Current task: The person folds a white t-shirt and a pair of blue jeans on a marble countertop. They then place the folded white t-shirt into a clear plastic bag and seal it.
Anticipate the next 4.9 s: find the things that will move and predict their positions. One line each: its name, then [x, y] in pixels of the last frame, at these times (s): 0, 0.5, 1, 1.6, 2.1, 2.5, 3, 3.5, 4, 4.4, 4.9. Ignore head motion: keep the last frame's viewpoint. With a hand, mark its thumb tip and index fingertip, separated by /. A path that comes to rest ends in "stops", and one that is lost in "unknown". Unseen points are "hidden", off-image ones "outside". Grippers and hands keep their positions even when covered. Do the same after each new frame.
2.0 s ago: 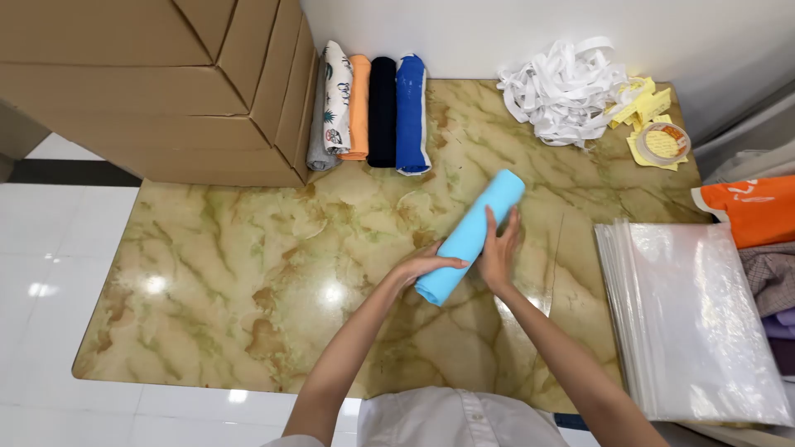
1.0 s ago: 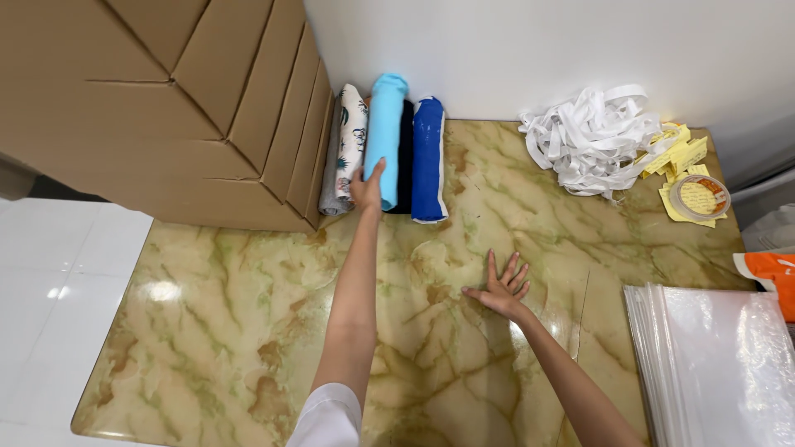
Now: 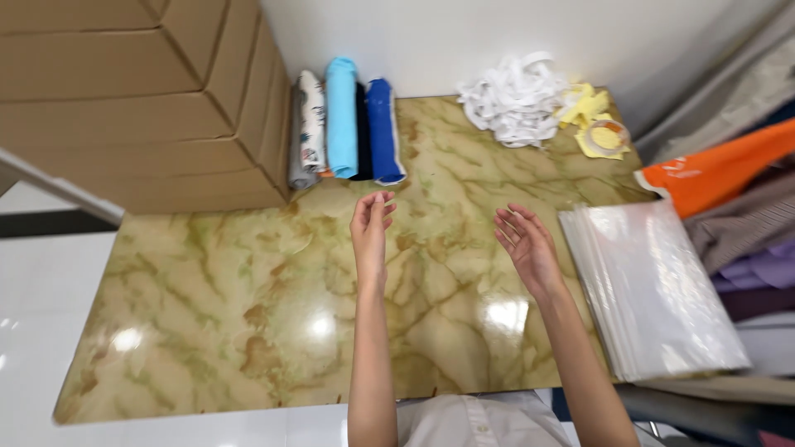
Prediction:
left hand: [380, 197]/[387, 194] [514, 206]/[521, 205] outside outside outside outside outside outside outside outside outside
right hand: [518, 217]/[512, 207] [709, 283]/[703, 273] outside outside outside outside outside outside outside outside outside

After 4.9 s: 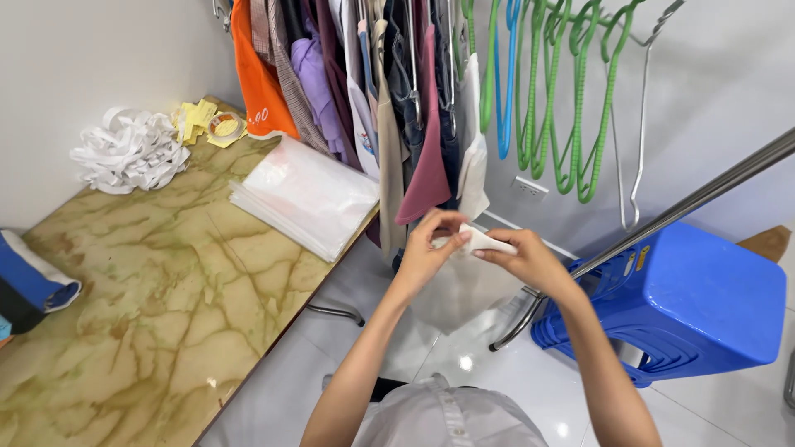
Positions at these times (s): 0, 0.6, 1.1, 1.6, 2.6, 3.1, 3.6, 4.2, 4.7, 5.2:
white t-shirt: [466, 276] [454, 290] [413, 278] [401, 262] [418, 273] [325, 296] [224, 336] [185, 329] [179, 321] [197, 324]
left hand: [471, 234]/[467, 217] [381, 258]/[380, 252] [330, 284]/[309, 277] [390, 233]/[391, 230] [391, 250]/[338, 213] [277, 290]/[272, 287] [146, 377]/[133, 372] [93, 338]/[84, 336] [102, 312]/[57, 314] [143, 316]/[126, 312]
right hand: [477, 255]/[473, 249] [535, 216]/[524, 214] [498, 248]/[520, 256] [408, 225]/[404, 241] [413, 244]/[397, 229] [349, 258]/[355, 254] [244, 287]/[248, 284] [159, 276]/[171, 268] [183, 245]/[195, 219] [211, 255]/[233, 245]

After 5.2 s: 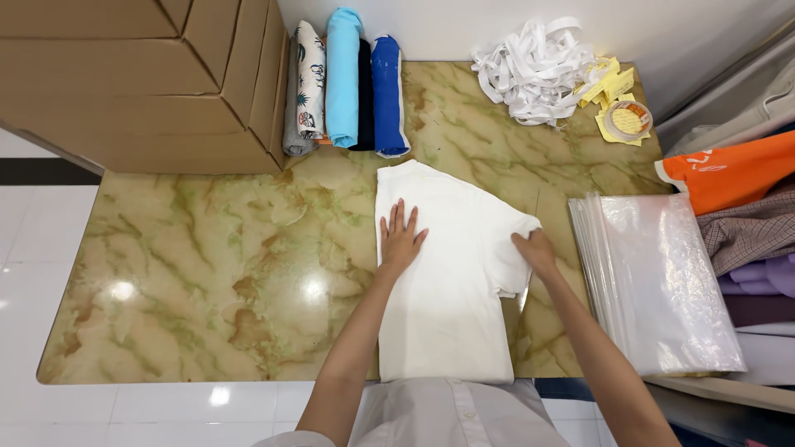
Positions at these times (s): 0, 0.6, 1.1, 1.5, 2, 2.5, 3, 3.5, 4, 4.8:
white t-shirt: [447, 273] [449, 271] [435, 264] [436, 269] [436, 288] [437, 295] [441, 299] [441, 297] [443, 285] [437, 294]
left hand: [427, 229]/[417, 208] [424, 232]/[420, 212] [391, 186]/[367, 177] [368, 171]/[387, 188] [389, 237]/[389, 223] [381, 235]/[395, 216] [397, 265]/[391, 247] [394, 248]/[391, 233] [404, 218]/[404, 217] [397, 248]/[406, 217]
right hand: [510, 233]/[525, 237] [486, 232]/[505, 226] [477, 203]/[492, 188] [485, 208]/[485, 196] [488, 228]/[481, 221] [474, 242]/[472, 226] [469, 248]/[473, 242] [466, 250]/[464, 227] [468, 231]/[469, 211] [460, 250]/[462, 227]

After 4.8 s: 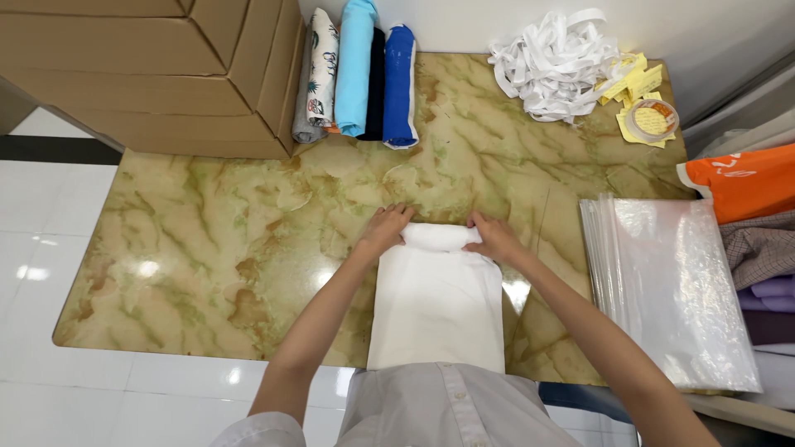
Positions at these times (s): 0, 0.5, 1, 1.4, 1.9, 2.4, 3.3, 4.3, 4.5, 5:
white t-shirt: [439, 294] [442, 306] [442, 310] [442, 308] [441, 310] [443, 308] [449, 309] [458, 297] stops
left hand: [401, 245]/[412, 215] [424, 261]/[428, 237] [423, 270]/[434, 248] [431, 268]/[434, 242] [431, 281]/[426, 249] [425, 279]/[428, 249] [438, 278]/[437, 248] [428, 247]/[420, 221] [431, 249]/[419, 227] [423, 234]/[428, 225]
right hand: [465, 251]/[469, 228] [464, 271]/[474, 247] [450, 273]/[450, 248] [455, 268]/[455, 244] [451, 278]/[453, 251] [452, 277]/[451, 252] [458, 273]/[450, 247] [473, 258]/[467, 227] stops

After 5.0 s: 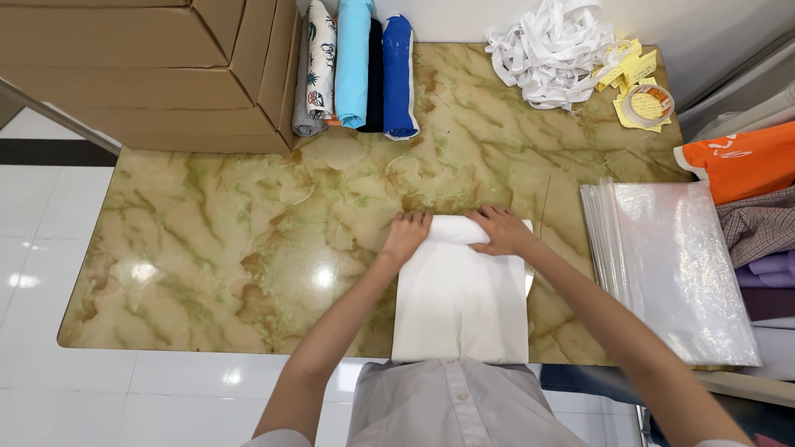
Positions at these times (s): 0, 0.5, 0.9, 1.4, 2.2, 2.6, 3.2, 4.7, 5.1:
white t-shirt: [461, 286] [468, 287] [473, 285] [481, 271] [484, 280] [484, 293] [475, 277] [467, 256] [464, 209]
left hand: [423, 222]/[427, 213] [436, 246]/[437, 221] [438, 235]/[411, 195] [412, 210]/[397, 191] [435, 265]/[435, 240] [464, 233]/[452, 207] [470, 252]/[483, 237] [441, 270]/[448, 238] [432, 245]/[418, 220]
right hand: [471, 248]/[466, 216] [476, 250]/[465, 224] [496, 249]/[487, 218] [507, 231]/[494, 202] [496, 248]/[500, 233] [496, 269]/[501, 268] [510, 266]/[507, 236] [486, 271]/[481, 237] [481, 215]/[524, 180]

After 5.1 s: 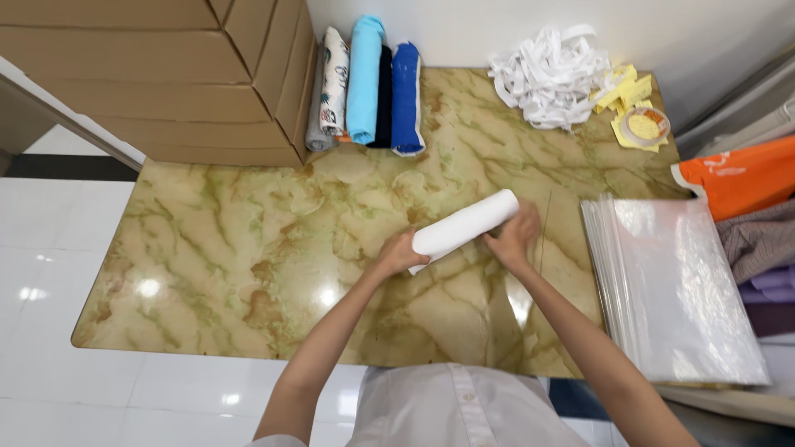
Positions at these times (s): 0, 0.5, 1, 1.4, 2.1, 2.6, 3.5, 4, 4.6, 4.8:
white t-shirt: [463, 227] [410, 101] [396, 89] [392, 78] [389, 91] stops
left hand: [432, 262]/[419, 237] [419, 132]/[400, 132] [408, 114]/[387, 131] [403, 100]/[381, 112] [446, 164]/[452, 159] [721, 280]/[731, 277] outside outside outside outside
right hand: [480, 235]/[523, 201] [466, 222]/[489, 182] [465, 223]/[487, 182] [463, 224]/[485, 184] [560, 188]/[554, 178] outside outside outside outside outside

